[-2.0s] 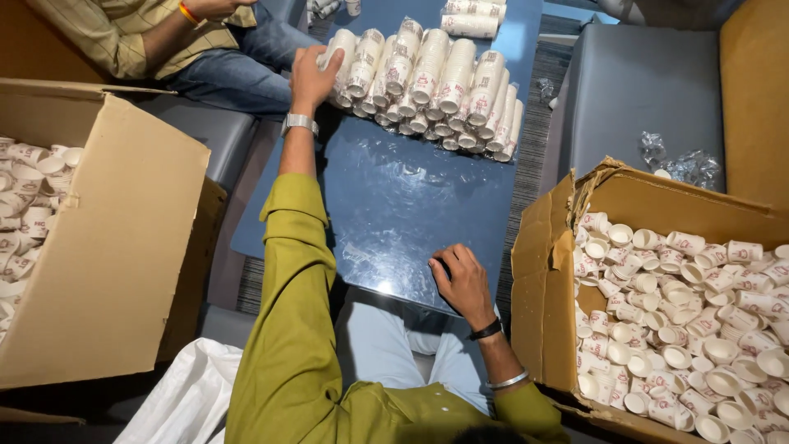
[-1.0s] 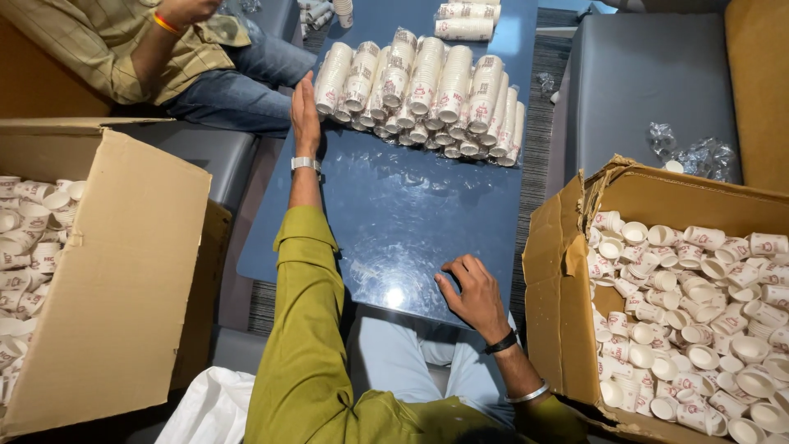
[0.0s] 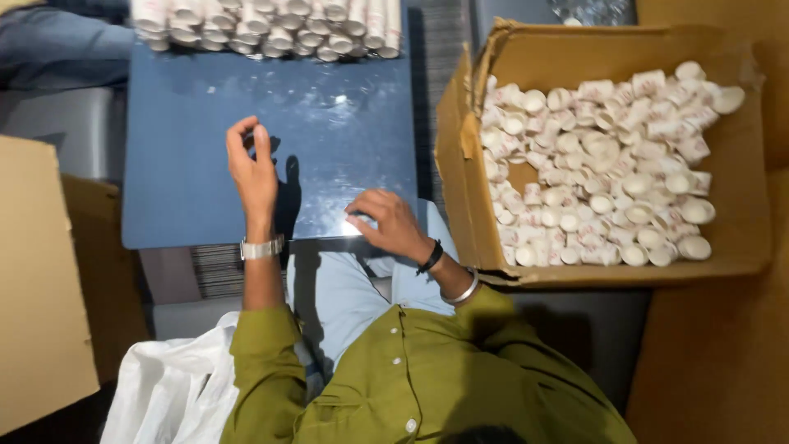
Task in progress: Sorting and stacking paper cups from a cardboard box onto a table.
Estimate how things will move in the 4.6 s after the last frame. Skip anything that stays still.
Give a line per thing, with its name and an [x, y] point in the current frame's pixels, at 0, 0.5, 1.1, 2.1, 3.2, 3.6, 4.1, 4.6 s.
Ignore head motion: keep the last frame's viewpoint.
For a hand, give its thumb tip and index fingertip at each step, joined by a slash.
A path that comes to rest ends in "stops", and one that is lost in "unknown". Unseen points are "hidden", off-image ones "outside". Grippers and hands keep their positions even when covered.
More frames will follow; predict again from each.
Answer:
handful of nested paper cups: hidden hidden hidden hidden [543, 118] [337, 148] [321, 151] [323, 156]
left hand: [261, 130]/[256, 122] [360, 181]/[346, 165] [365, 178]/[348, 161] [362, 183]/[344, 169] [357, 177]/[343, 157] [299, 158]/[333, 137] [294, 149]/[291, 142] [293, 152]/[291, 144]
right hand: [350, 219]/[351, 212] [546, 187]/[542, 179] [536, 167]/[555, 124] [535, 167]/[551, 144] [552, 135]/[547, 110] [338, 156]/[335, 130] [331, 156]/[335, 133] [331, 150]/[330, 138]

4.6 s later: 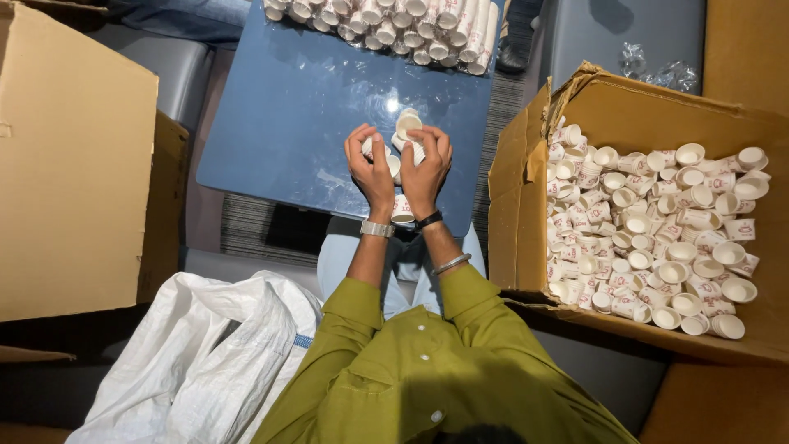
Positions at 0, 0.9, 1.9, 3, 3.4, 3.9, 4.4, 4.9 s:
handful of nested paper cups: [404, 146] [404, 156] [404, 156] [404, 156] [400, 161] [407, 147] [385, 130] [378, 139]
tall stack of paper cups: [402, 210] [416, 202] [427, 184] stops
white printed paper cup: [408, 126] [377, 83] [377, 83] [352, 125] [427, 168] [451, 169] [439, 183] [445, 177]
left hand: [376, 136]/[375, 129] [379, 148]/[365, 128] [412, 170]/[401, 145] [354, 115]/[361, 112] [403, 174]/[398, 144] [419, 172]/[412, 135] [402, 138]/[382, 114] [384, 138]/[377, 122]
right hand: [409, 144]/[412, 132] [429, 201]/[426, 193] [429, 207]/[433, 194] [426, 198]/[431, 186] [443, 181]/[441, 179] [465, 183]/[465, 175] [457, 197]/[453, 187] [467, 195]/[457, 181]

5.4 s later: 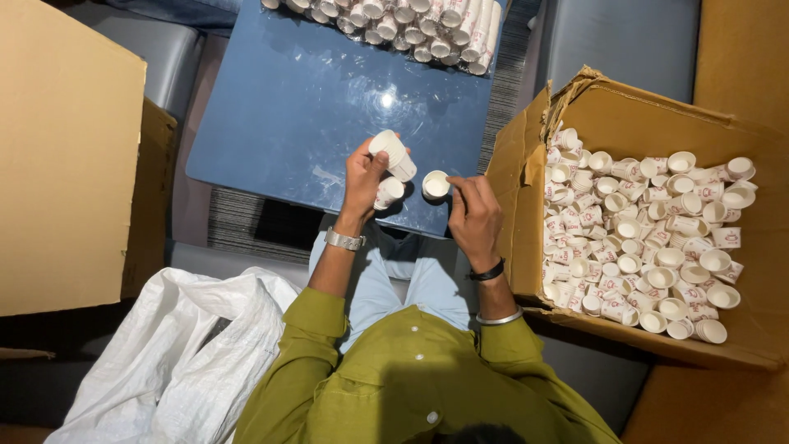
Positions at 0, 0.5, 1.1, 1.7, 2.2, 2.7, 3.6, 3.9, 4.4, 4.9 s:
handful of nested paper cups: [393, 157] [425, 216] [404, 211] [412, 222] stops
left hand: [384, 153]/[396, 137] [430, 204]/[440, 198] [405, 193]/[420, 195] [419, 210]/[430, 208] [414, 203]/[424, 200] [419, 212]/[426, 206] stops
right hand: [456, 190]/[450, 178] [444, 195]/[440, 190] [445, 187]/[442, 180] [455, 175]/[452, 172] [437, 189]/[435, 174] [455, 167]/[456, 160] [458, 164]/[459, 163] [443, 172]/[443, 165] [451, 167]/[454, 167] [437, 179]/[436, 173]

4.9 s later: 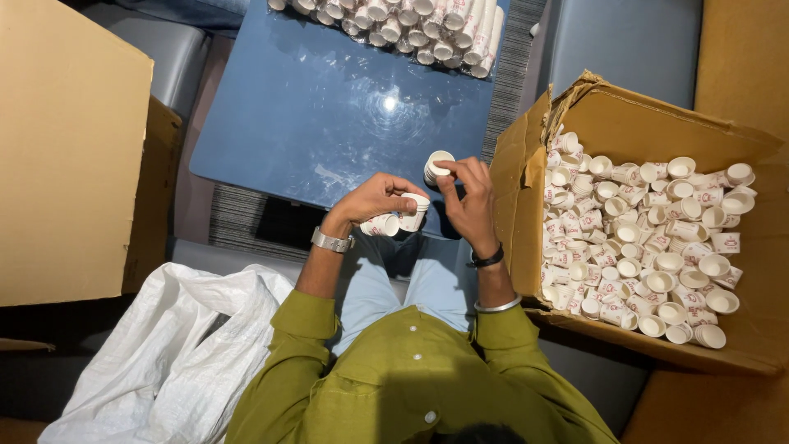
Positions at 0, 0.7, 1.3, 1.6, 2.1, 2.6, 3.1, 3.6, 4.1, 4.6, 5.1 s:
handful of nested paper cups: [412, 213] [416, 206] [413, 214] [412, 210] [411, 215] [379, 207] [388, 185] [408, 178] [398, 175] [402, 172] [395, 172]
left hand: [415, 208]/[424, 199] [418, 204]/[426, 192] [419, 212]/[424, 205] [417, 206]/[423, 201] [415, 204]/[424, 185] [400, 167]/[406, 151] [359, 137]/[381, 134] [415, 177]/[410, 167] [407, 172]/[399, 162] [408, 167]/[404, 157] [400, 165]/[395, 155]
right hand: [438, 177]/[437, 170] [433, 183]/[434, 185] [440, 169]/[443, 167] [427, 197]/[427, 193] [445, 170]/[442, 164] [452, 159]/[452, 154] [395, 203]/[403, 174] [427, 172]/[433, 161] [453, 163]/[457, 154] [415, 187]/[418, 176] [446, 168]/[441, 159]

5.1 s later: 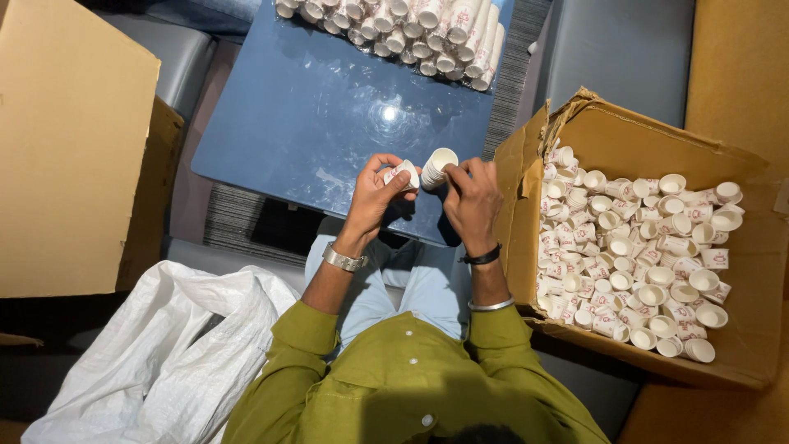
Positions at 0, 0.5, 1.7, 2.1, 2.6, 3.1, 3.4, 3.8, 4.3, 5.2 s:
tall stack of paper cups: [435, 171] [435, 171] [446, 153] [442, 157] [410, 159] stops
handful of nested paper cups: hidden hidden hidden [572, 201] [579, 234] [364, 213] [352, 201] [346, 190] [345, 188] [364, 192]
left hand: [406, 171]/[401, 162] [398, 164]/[398, 157] [440, 177]/[424, 152] [445, 177]/[430, 155] [425, 185]/[388, 146] [356, 203]/[361, 181] [330, 186]/[339, 173] [328, 179]/[337, 171] [326, 176]/[332, 167] [343, 178]/[355, 171]
right hand: [451, 175]/[447, 167] [456, 170]/[458, 167] [568, 219]/[589, 188] [558, 200]/[574, 193] [598, 233]/[593, 220] [379, 210]/[370, 204] [375, 205]/[365, 193] [357, 215]/[356, 204] [358, 226]/[356, 216] [399, 179]/[398, 162]

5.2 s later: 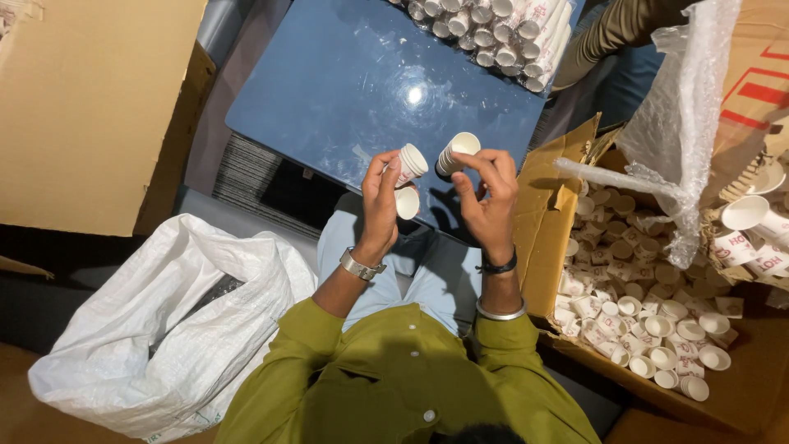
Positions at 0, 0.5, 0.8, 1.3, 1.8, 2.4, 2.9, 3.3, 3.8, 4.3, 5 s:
handful of nested paper cups: [409, 178] [418, 187] [412, 190] [417, 191] [415, 194] [415, 194] [414, 211] [413, 210] [414, 194] [477, 133] hidden
left hand: [392, 160]/[403, 154] [426, 179]/[430, 161] [423, 177]/[425, 164] [425, 177]/[430, 165] [424, 175]/[430, 166] [421, 174]/[429, 167] [401, 165]/[423, 161] [399, 163]/[422, 162] [386, 157]/[412, 153] [379, 158]/[409, 156] [379, 157]/[409, 158]
right hand: [453, 170]/[456, 153] [443, 182]/[444, 176] [492, 154]/[491, 143] [440, 187]/[442, 172] [488, 155]/[491, 151] [458, 167]/[460, 155] [487, 160]/[488, 150] [483, 165]/[472, 146] [413, 218]/[419, 203] [484, 148]/[488, 141] [475, 154]/[476, 144]

